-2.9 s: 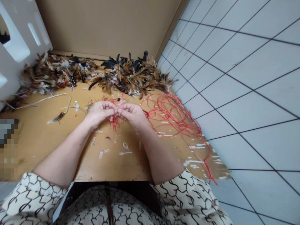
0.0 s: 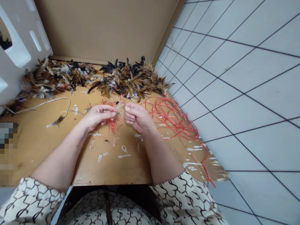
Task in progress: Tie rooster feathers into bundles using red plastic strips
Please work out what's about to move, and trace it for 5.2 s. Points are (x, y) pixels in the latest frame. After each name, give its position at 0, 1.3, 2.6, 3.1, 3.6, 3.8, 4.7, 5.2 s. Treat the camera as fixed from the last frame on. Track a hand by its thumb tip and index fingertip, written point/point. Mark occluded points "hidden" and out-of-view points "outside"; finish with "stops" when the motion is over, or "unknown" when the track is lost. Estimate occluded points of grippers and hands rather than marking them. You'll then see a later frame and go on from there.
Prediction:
red-handled scissors: hidden (132, 114) (123, 115) (123, 116) (123, 116) (122, 116) stops
single red plastic strip: (120, 108) (108, 112) (112, 108) (114, 109) (114, 108) (113, 109) (114, 111) (113, 112)
left hand: (118, 115)/(116, 112) (113, 107)/(110, 110) (116, 108)/(113, 111) (116, 111)/(114, 113) (116, 110)/(115, 112) (116, 110)/(114, 112) (117, 113)/(115, 114) (115, 113)/(113, 114)
right hand: (123, 108)/(127, 108) (135, 117)/(135, 116) (116, 121)/(128, 123) (116, 120)/(127, 123) (115, 118)/(128, 123) (114, 119)/(127, 123) (113, 120)/(128, 123) (111, 123)/(124, 124)

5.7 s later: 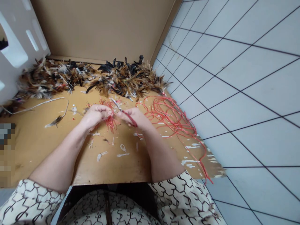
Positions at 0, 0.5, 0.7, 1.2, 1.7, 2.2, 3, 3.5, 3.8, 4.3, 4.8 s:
red-handled scissors: (123, 112) (131, 112) (131, 111) (134, 114) stops
single red plastic strip: (112, 112) (106, 108) (107, 105) hidden hidden hidden hidden hidden hidden hidden hidden
bunch of short red plastic strips: (111, 121) (111, 121) (111, 121) (108, 112) (102, 107) (106, 107) (112, 108) (109, 107) stops
small gray-brown feather: hidden hidden hidden hidden hidden (103, 113) (100, 108) (108, 111) (115, 102) (111, 103) (106, 105)
left hand: (115, 113)/(112, 113) (106, 103)/(106, 105) (108, 102)/(108, 102) (95, 90)/(100, 93) (88, 89)/(90, 96) (103, 107)/(103, 107) (95, 107)/(97, 108) (104, 109)/(104, 110) (87, 100)/(87, 100) (86, 109)/(91, 108) (82, 105)/(84, 105)
right hand: (114, 112)/(128, 120) (131, 114)/(134, 114) (130, 111)/(133, 111) (104, 119)/(114, 113) (98, 111)/(112, 108) (110, 113)/(114, 113) (116, 113)/(118, 109) (110, 113)/(109, 116) (111, 105)/(115, 111) (104, 105)/(105, 111) (102, 107)/(103, 115)

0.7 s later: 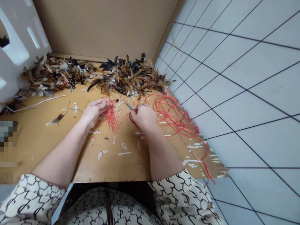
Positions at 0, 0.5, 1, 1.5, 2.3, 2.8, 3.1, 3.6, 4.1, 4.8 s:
bunch of short red plastic strips: (111, 117) (109, 110) (105, 106) (110, 106) (114, 107) (110, 105) stops
small gray-brown feather: hidden hidden hidden (105, 112) (101, 107) (109, 110) (117, 100) (112, 102) (107, 103) (102, 108)
left hand: (109, 100)/(109, 101) (96, 88)/(101, 91) (89, 87)/(92, 94) (104, 106)/(105, 105) (97, 105)/(98, 107) (105, 107)/(105, 108) (88, 98)/(88, 98) (87, 107)/(92, 106) (84, 104)/(85, 103) (77, 127)/(75, 131)
right hand: (132, 110)/(135, 110) (105, 117)/(115, 111) (100, 109)/(114, 106) (111, 111)/(115, 111) (118, 111)/(119, 107) (111, 112)/(111, 114) (113, 103)/(116, 110) (106, 103)/(106, 110) (103, 106)/(105, 113) (98, 111)/(100, 118)

